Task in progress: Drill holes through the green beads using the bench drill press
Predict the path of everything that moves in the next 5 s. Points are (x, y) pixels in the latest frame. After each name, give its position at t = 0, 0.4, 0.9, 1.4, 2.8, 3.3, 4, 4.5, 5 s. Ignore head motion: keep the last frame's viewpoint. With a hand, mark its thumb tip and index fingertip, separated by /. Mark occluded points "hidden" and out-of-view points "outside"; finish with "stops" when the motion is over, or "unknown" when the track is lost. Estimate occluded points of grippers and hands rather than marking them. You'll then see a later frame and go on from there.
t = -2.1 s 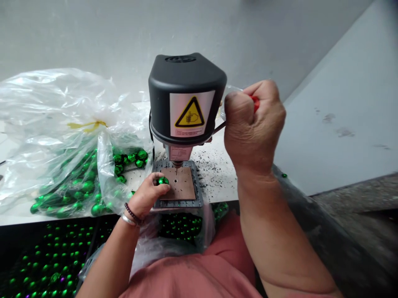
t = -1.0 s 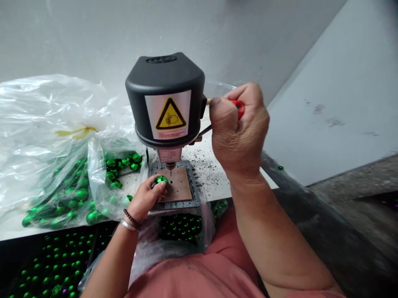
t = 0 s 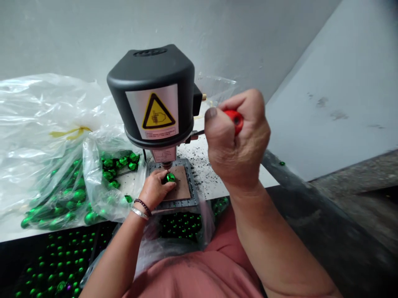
drill press feed lever with red knob: (233, 122) (225, 168) (222, 177) (231, 96) (231, 103) (232, 112) (233, 105) (220, 77) (221, 77)
shiny green bead: hidden hidden hidden hidden (120, 168) (129, 171) (146, 174) (160, 176) (168, 177)
shiny green bead: hidden hidden hidden hidden hidden (126, 186) (141, 189) hidden hidden
left hand: (174, 183)/(173, 176) (174, 183)/(174, 176) (174, 183)/(173, 175) (173, 189)/(171, 188) (126, 169)/(122, 160) (123, 170)/(129, 163) (149, 173)/(148, 168) (166, 179)/(162, 172) (171, 183)/(168, 174)
right hand: (212, 109)/(219, 123) (208, 159)/(212, 164) (205, 170)/(208, 169) (209, 92)/(215, 108) (210, 92)/(216, 107) (210, 98)/(215, 112) (211, 93)/(219, 109) (202, 66)/(217, 86) (202, 65)/(217, 86)

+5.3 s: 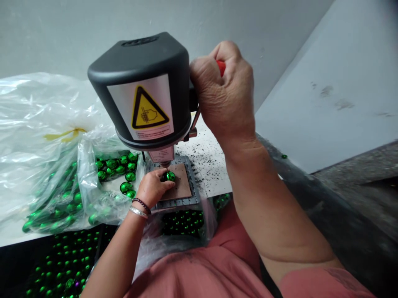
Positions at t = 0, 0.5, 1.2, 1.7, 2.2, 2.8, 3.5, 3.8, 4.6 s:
drill press feed lever with red knob: (220, 68) (228, 165) (223, 176) (234, 137) (232, 117) (234, 127) (234, 133) (234, 137) (232, 124)
shiny green bead: hidden hidden hidden hidden (142, 207) (153, 177) (165, 177) (165, 181) (170, 180)
left hand: (174, 182)/(171, 171) (174, 182)/(171, 177) (173, 183)/(171, 175) (173, 184)/(171, 177) (159, 179)/(166, 185) (163, 178)/(159, 168) (170, 180)/(165, 171) (169, 183)/(165, 175) (174, 183)/(170, 173)
right hand: (196, 56)/(215, 78) (207, 154)/(213, 158) (205, 167)/(208, 166) (210, 133)/(213, 140) (210, 105)/(214, 121) (210, 117)/(217, 128) (212, 122)/(218, 132) (210, 125)/(217, 133) (208, 115)/(213, 126)

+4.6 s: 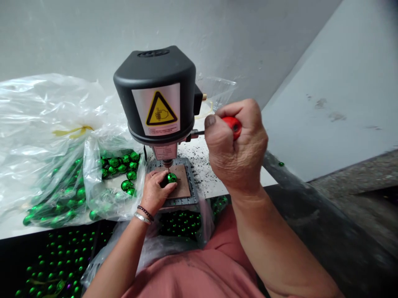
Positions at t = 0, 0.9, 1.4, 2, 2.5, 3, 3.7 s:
drill press feed lever with red knob: (231, 126) (230, 143) (222, 170) (230, 107) (231, 97) (231, 100) (231, 107)
shiny green bead: (172, 178) (170, 177) (169, 177) (166, 178) (165, 253) hidden hidden
shiny green bead: hidden hidden hidden hidden hidden (122, 167) (155, 174)
left hand: (174, 183)/(171, 173) (173, 182)/(169, 172) (174, 182)/(170, 172) (173, 182)/(169, 176) (134, 176)/(133, 169) (125, 167)/(128, 164) (158, 176)/(157, 171)
right hand: (211, 118)/(214, 127) (209, 135)/(216, 143) (206, 161)/(210, 162) (211, 103)/(215, 117) (206, 86)/(213, 104) (208, 90)/(215, 103) (209, 94)/(218, 108)

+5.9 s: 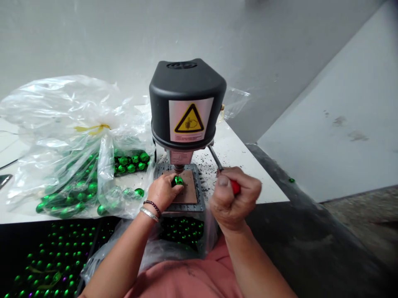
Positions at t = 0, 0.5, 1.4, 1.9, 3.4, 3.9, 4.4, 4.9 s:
drill press feed lever with red knob: (234, 187) (256, 123) (257, 133) (255, 146) (254, 136) (238, 95) (244, 94) (244, 95)
shiny green bead: (178, 180) (185, 215) hidden hidden hidden hidden hidden hidden
shiny green bead: hidden hidden (174, 183) (178, 182) (178, 183) (176, 234) hidden hidden
left hand: (180, 186)/(178, 183) (185, 201)/(180, 194) (177, 188)/(175, 179) (182, 187)/(180, 179) (180, 188)/(177, 181) (141, 186)/(145, 181) (133, 192)/(142, 181) (133, 189)/(136, 179)
right hand: (217, 179)/(222, 175) (237, 110)/(237, 123) (237, 120)/(239, 131) (236, 134)/(238, 143) (237, 124)/(227, 127) (234, 85)/(216, 89) (230, 85)/(221, 93) (229, 85)/(220, 94)

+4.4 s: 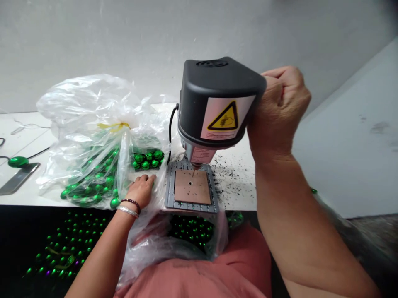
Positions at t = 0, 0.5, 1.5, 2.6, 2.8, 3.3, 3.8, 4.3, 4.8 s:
drill press feed lever with red knob: (279, 91) (280, 93) (279, 91) (284, 90) (283, 90) (283, 90) (293, 101) (272, 178) (258, 190)
shiny green bead: hidden hidden (165, 166) (184, 179) (186, 179) (192, 179) stops
left hand: (147, 186)/(155, 177) (147, 183)/(149, 174) (167, 166)/(167, 164) (186, 185)/(184, 174) (187, 185)/(187, 174) (194, 185)/(193, 177) (195, 185)/(192, 182) stops
right hand: (263, 82)/(252, 90) (263, 81)/(251, 91) (259, 79)/(252, 92) (269, 74)/(260, 91) (269, 75)/(261, 91) (270, 74)/(260, 91) (276, 85)/(255, 100) (252, 169)/(252, 171) (242, 184)/(245, 178)

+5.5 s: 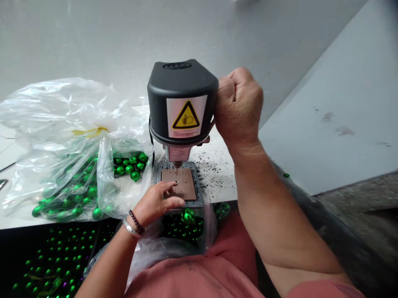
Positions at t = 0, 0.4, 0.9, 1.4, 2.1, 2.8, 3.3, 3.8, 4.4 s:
drill press feed lever with red knob: (233, 91) (235, 90) (238, 90) (238, 91) (228, 173) (245, 107) (236, 94) (237, 91) (237, 89)
shiny green bead: hidden (164, 183) (176, 177) (181, 177) (178, 178) (175, 179) (175, 233) hidden hidden
shiny green bead: hidden hidden hidden hidden hidden hidden hidden (139, 166) (168, 179)
left hand: (183, 196)/(178, 184) (164, 177)/(164, 176) (175, 182)/(174, 175) (180, 184)/(179, 176) (181, 184)/(179, 177) (180, 185)/(178, 177) (138, 166)/(132, 162) (144, 165)/(143, 163) (168, 185)/(170, 175)
right hand: (221, 80)/(227, 96) (227, 76)/(228, 94) (223, 76)/(228, 92) (225, 77)/(223, 94) (223, 172)/(221, 161) (237, 100)/(227, 111) (229, 76)/(227, 92) (230, 73)/(230, 93) (230, 72)/(232, 91)

